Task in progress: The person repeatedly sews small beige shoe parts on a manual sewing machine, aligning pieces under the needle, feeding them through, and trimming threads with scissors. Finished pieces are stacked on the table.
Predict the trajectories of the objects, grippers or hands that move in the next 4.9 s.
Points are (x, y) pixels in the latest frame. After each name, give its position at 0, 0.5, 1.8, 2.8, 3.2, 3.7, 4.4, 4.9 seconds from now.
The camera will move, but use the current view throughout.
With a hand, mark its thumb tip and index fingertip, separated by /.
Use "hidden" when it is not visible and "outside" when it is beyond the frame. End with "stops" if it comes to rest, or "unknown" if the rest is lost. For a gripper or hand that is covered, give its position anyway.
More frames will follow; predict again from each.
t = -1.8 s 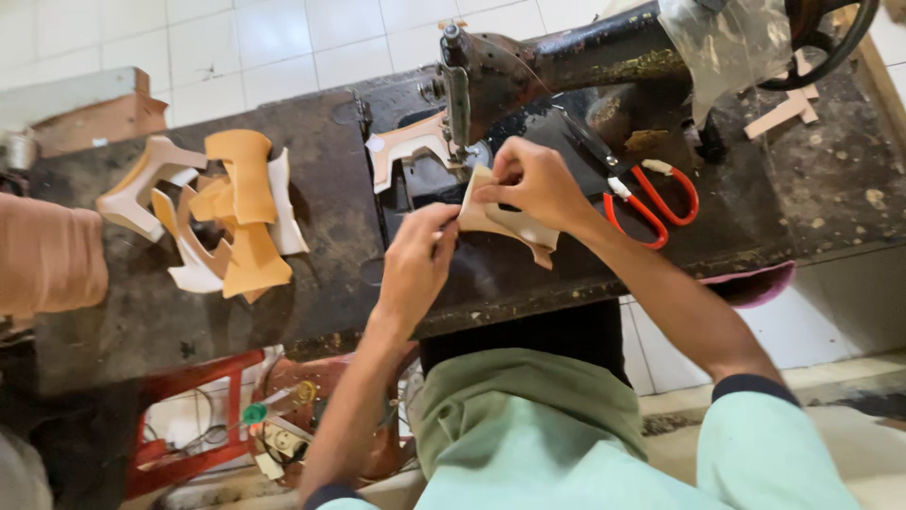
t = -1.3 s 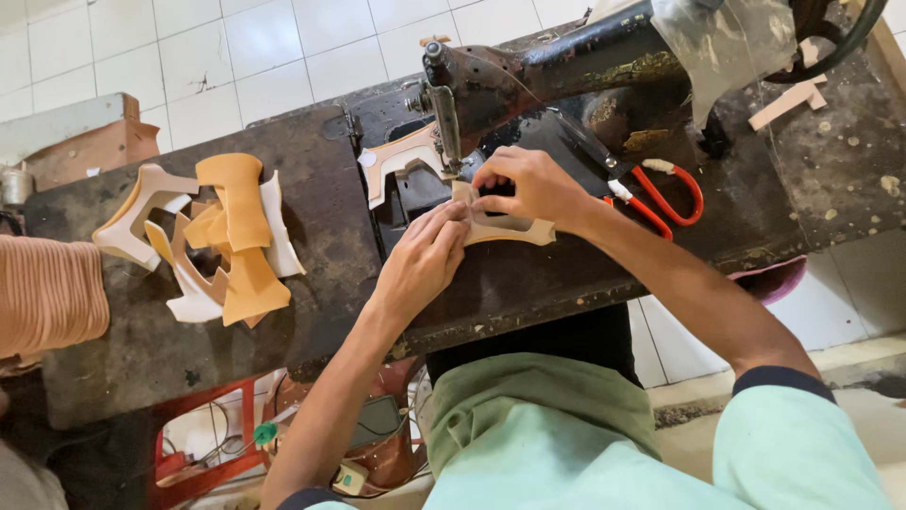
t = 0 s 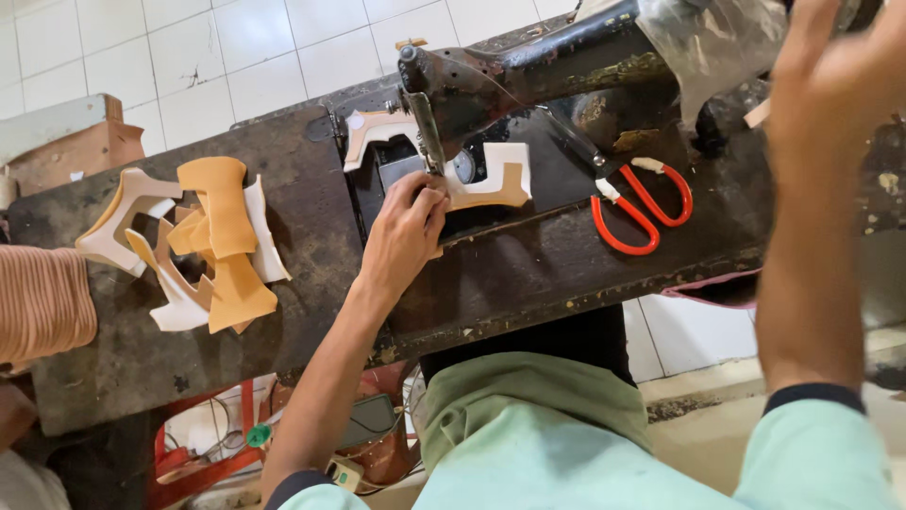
beige and white shoe part: (488, 188) (482, 178) (479, 181) (480, 157) (482, 159) (488, 166) (485, 184) (487, 190)
left hand: (445, 205)/(438, 199) (422, 185)/(414, 171) (359, 52)/(336, 22) (453, 185)/(451, 164) (458, 186)/(460, 158) (478, 180)/(472, 167) (487, 215)/(488, 182) (470, 217)/(474, 188)

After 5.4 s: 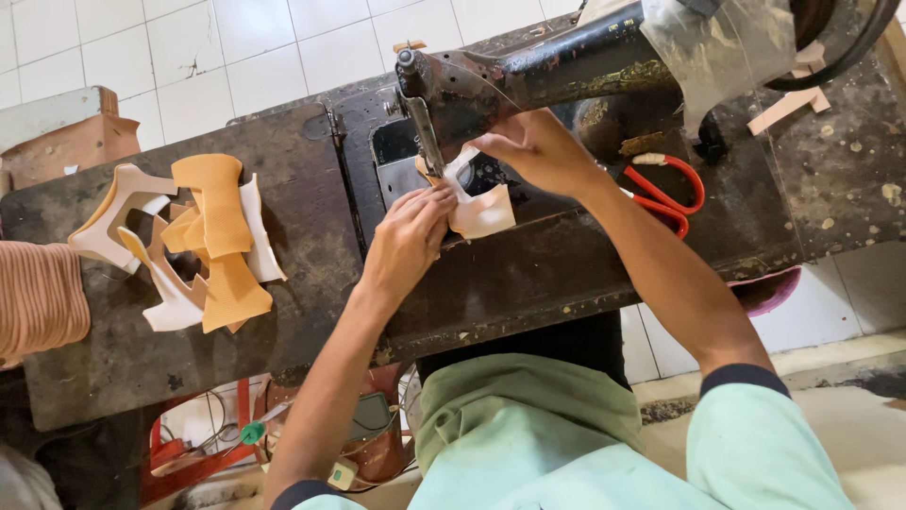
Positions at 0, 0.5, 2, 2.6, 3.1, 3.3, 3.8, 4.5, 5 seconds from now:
beige and white shoe part: (467, 201) (457, 196) (458, 197) (462, 190) (460, 180) (460, 177) (460, 166) (455, 174) (453, 179)
left hand: (446, 214)/(451, 195) (439, 203)/(441, 190) (455, 238)/(455, 224) (445, 231)/(462, 203) (436, 212)/(454, 188) (430, 210)/(448, 190) (442, 201)/(436, 190) (438, 194)/(421, 159) (433, 195)/(419, 156)
right hand: (478, 146)/(478, 148) (483, 222)/(477, 204) (498, 228)/(491, 216) (498, 223)/(486, 205) (494, 216)/(477, 195) (492, 218)/(476, 200) (474, 230)/(454, 212) (481, 132)/(490, 142) (470, 142)/(475, 157)

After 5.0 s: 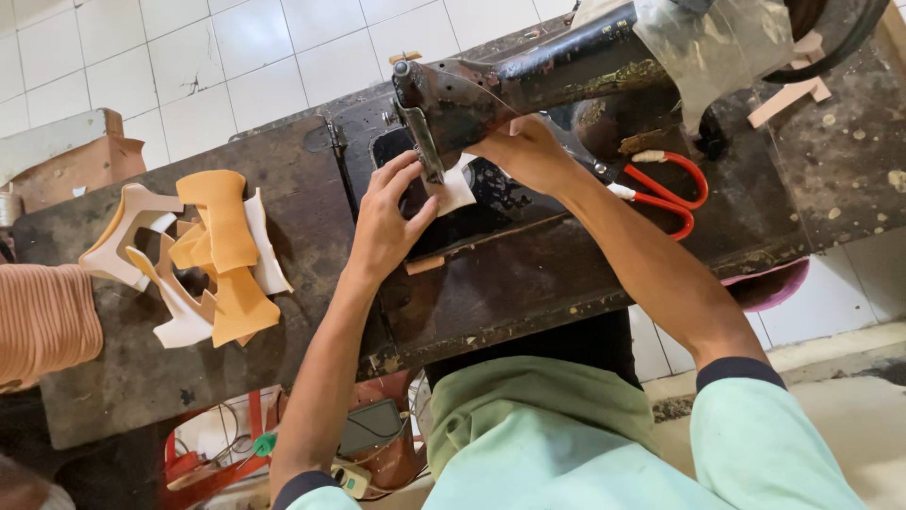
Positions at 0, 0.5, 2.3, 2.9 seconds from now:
beige and white shoe part: (454, 184) (450, 180) (390, 163) (390, 183)
black sewing machine handwheel: (825, 28) (825, 28) (784, 10) hidden
left hand: (434, 201)/(419, 162) (430, 195)/(422, 168) (367, 162)/(343, 145) (367, 205)/(324, 179)
right hand: (469, 147)/(475, 161) (468, 146)/(457, 146) outside (440, 72)/(437, 56)

